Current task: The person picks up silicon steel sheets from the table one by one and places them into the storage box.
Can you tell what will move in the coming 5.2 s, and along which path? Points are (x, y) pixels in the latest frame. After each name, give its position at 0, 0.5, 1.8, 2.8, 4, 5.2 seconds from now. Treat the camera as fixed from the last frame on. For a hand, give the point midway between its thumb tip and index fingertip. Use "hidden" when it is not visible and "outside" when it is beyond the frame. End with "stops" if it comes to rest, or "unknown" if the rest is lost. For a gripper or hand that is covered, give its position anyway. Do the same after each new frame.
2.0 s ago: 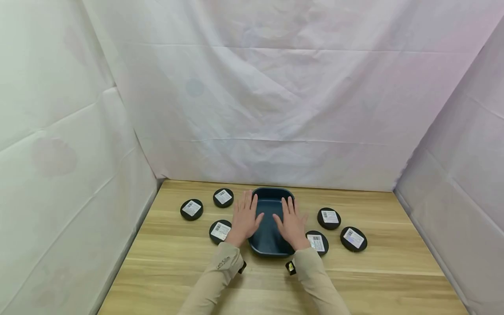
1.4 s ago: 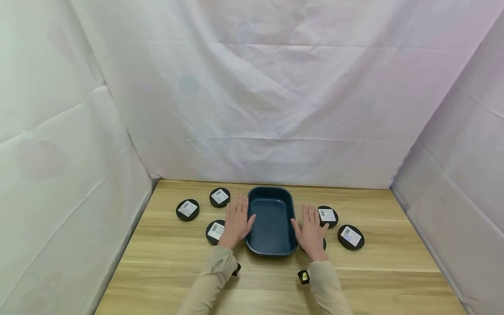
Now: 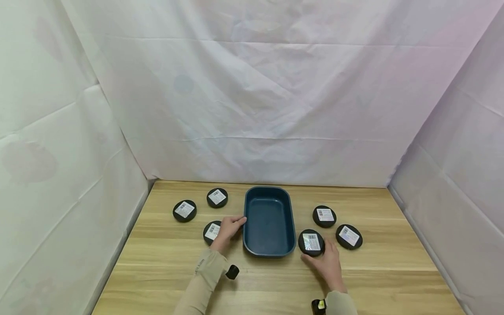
black disc with white label: (311, 242) (311, 242) (316, 231) (283, 225) (271, 235) (271, 239)
right hand: (315, 248) (314, 247) (319, 235) (285, 228) (273, 240) (272, 248)

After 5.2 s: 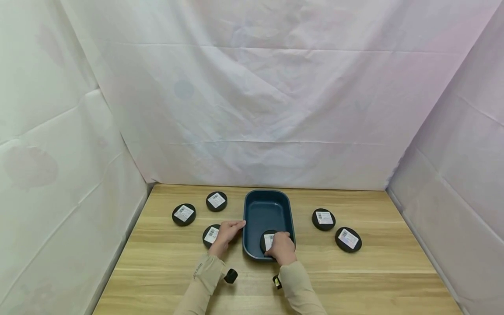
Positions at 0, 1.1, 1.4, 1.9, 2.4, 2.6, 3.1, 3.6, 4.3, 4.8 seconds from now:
black disc with white label: (348, 239) (348, 239) (348, 239) (348, 239) (348, 240) (349, 240) (349, 239) (349, 239) (354, 225) (346, 217)
right hand: (272, 251) (300, 224) (316, 227) (346, 240) (355, 244) (355, 244) (353, 243) (352, 244) (356, 229) (348, 221)

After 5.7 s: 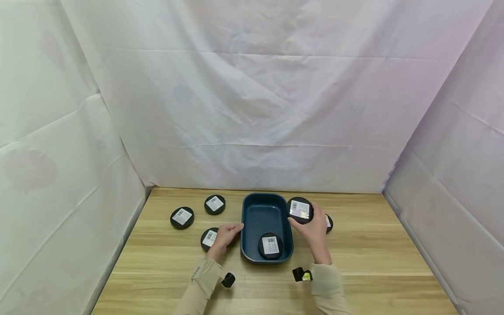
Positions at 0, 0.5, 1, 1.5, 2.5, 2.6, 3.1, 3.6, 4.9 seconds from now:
black disc with white label: (299, 210) (280, 210) (279, 211) (277, 220) (272, 234) (271, 235) (270, 239) stops
right hand: (302, 212) (283, 211) (281, 212) (279, 221) (273, 237) (273, 238) (270, 241) (271, 245) (314, 238)

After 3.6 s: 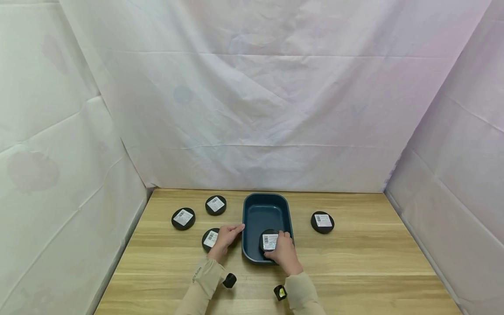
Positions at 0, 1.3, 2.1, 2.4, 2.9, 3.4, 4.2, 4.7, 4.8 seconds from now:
black disc with white label: (322, 221) (322, 221) (322, 221) (323, 221) (323, 222) (323, 222) (326, 222) (334, 212) (335, 209)
right hand: (272, 245) (315, 237) (324, 232) (325, 227) (325, 225) (326, 226) (329, 226) (335, 216) (337, 214)

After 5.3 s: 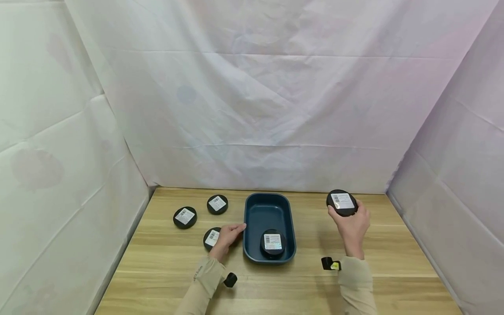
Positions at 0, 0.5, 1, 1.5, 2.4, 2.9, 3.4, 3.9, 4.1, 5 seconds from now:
black disc with white label: (342, 202) (332, 201) (308, 200) (290, 200) (283, 205) (280, 212) (276, 225) (275, 232) (275, 233) (273, 238)
right hand: (344, 206) (333, 204) (309, 203) (291, 202) (284, 207) (281, 215) (278, 227) (277, 234) (277, 236) (275, 243)

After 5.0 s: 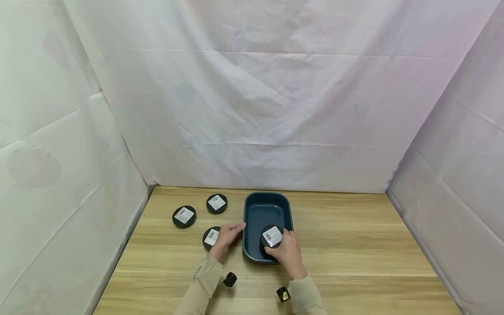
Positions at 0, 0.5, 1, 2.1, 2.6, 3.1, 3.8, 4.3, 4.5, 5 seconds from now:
black disc with white label: (213, 238) (213, 238) (213, 238) (213, 238) (215, 239) (215, 239) (216, 238) (214, 226) (215, 219) (221, 199)
left hand: (245, 227) (245, 226) (244, 227) (210, 232) (208, 240) (211, 242) (213, 241) (212, 230) (213, 222) (219, 201)
right hand: (274, 242) (274, 243) (274, 242) (296, 236) stops

